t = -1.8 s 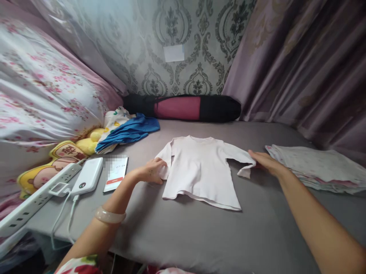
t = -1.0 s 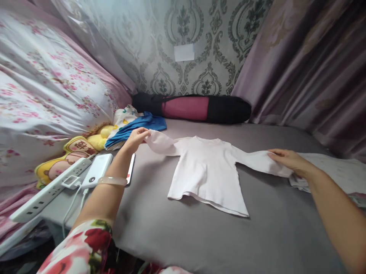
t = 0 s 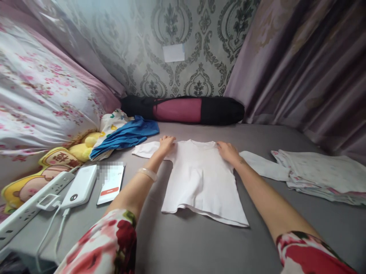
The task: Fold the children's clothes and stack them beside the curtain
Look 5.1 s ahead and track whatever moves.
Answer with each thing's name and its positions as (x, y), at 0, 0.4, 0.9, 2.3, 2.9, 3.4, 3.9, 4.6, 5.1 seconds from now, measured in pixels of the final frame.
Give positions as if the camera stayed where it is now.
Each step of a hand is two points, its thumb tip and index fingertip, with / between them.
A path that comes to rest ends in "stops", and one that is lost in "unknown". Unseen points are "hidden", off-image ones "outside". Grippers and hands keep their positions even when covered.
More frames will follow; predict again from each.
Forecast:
left hand: (173, 144)/(176, 141) (177, 143)/(179, 144) (168, 161)/(164, 165) (170, 174)/(166, 179) (170, 194)/(159, 199) (178, 182)/(176, 180) (213, 187)/(206, 173) (206, 180)/(196, 167) (207, 178)/(191, 164)
right hand: (219, 147)/(217, 144) (217, 145)/(217, 144) (233, 162)/(233, 168) (234, 179)/(238, 190) (235, 210)/(252, 217) (234, 190)/(239, 199) (213, 166)/(219, 157) (216, 145)/(213, 143) (202, 140)/(199, 138)

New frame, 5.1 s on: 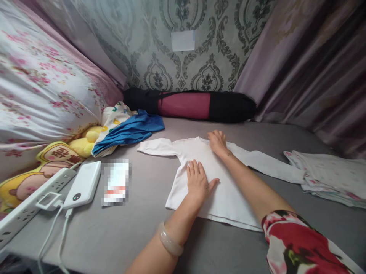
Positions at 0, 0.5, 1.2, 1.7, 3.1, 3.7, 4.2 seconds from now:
left hand: (218, 179)/(200, 163) (216, 176)/(194, 160) (204, 170)/(191, 159) (220, 187)/(211, 170) (236, 190)/(237, 183) (240, 159)/(242, 154) (242, 157)/(242, 150)
right hand: (211, 137)/(207, 135) (202, 137)/(198, 136) (218, 159)/(221, 151) (224, 186)/(219, 172) (246, 171)/(248, 164) (252, 170)/(252, 171) (254, 170)/(252, 171)

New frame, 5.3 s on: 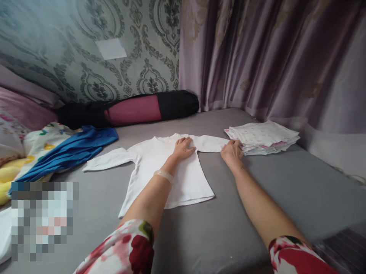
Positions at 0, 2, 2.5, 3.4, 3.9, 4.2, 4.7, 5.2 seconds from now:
right hand: (226, 146)/(230, 143) (210, 114)/(212, 114) (184, 121)/(184, 120) (172, 134)/(171, 133) (168, 137)/(162, 140) (176, 136)/(170, 137) (165, 147)/(166, 141) (168, 147)/(174, 141)

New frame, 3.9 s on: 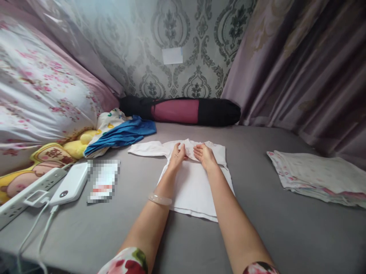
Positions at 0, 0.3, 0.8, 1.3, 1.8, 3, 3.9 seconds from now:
left hand: (184, 145)/(182, 143) (186, 154)/(189, 150) (185, 155)/(189, 145) (185, 154)/(187, 147) (185, 153)/(188, 150) (196, 157)/(197, 151) (192, 155)/(188, 148)
right hand: (202, 144)/(196, 145) (210, 144)/(203, 144) (197, 153)/(198, 147) (199, 153)/(206, 149) (209, 153)/(221, 150) (201, 149)/(207, 144) (198, 147)/(206, 143)

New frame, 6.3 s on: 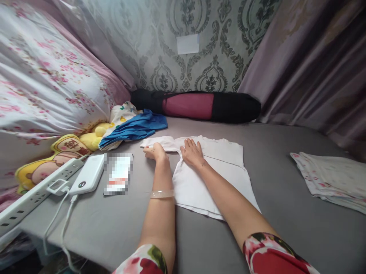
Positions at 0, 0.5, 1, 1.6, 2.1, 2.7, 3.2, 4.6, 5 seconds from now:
left hand: (156, 146)/(148, 147) (156, 144)/(149, 145) (156, 139)/(154, 140) (174, 127)/(175, 123) (203, 140)/(208, 134) (193, 148)/(195, 140) (190, 151)/(191, 141) (204, 148)/(196, 142) (192, 146)/(189, 143)
right hand: (182, 147)/(185, 140) (186, 145)/(185, 141) (184, 147)/(184, 142) (182, 144)/(182, 139) (223, 143)/(214, 142) (220, 146)/(221, 141) (226, 149)/(228, 143) (213, 150)/(222, 146) (213, 150)/(221, 145)

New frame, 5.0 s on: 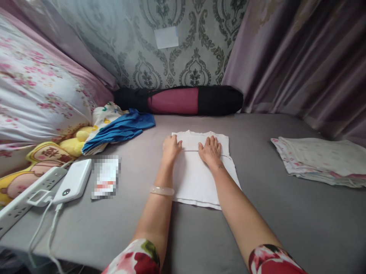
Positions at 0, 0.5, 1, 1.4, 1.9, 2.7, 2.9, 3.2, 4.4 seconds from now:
left hand: (180, 141)/(177, 139) (174, 154)/(172, 154) (172, 154)/(170, 153) (169, 155)/(167, 156) (187, 141)/(190, 138) (189, 140)/(186, 135) (189, 142)/(184, 137) (189, 142)/(184, 137) (195, 191)/(199, 179)
right hand: (200, 143)/(208, 138) (193, 145)/(197, 139) (193, 145)/(198, 139) (193, 145)/(197, 139) (194, 144)/(196, 138) (200, 142)/(204, 136) (202, 142)/(207, 137) (202, 143)/(207, 137) (208, 189)/(204, 170)

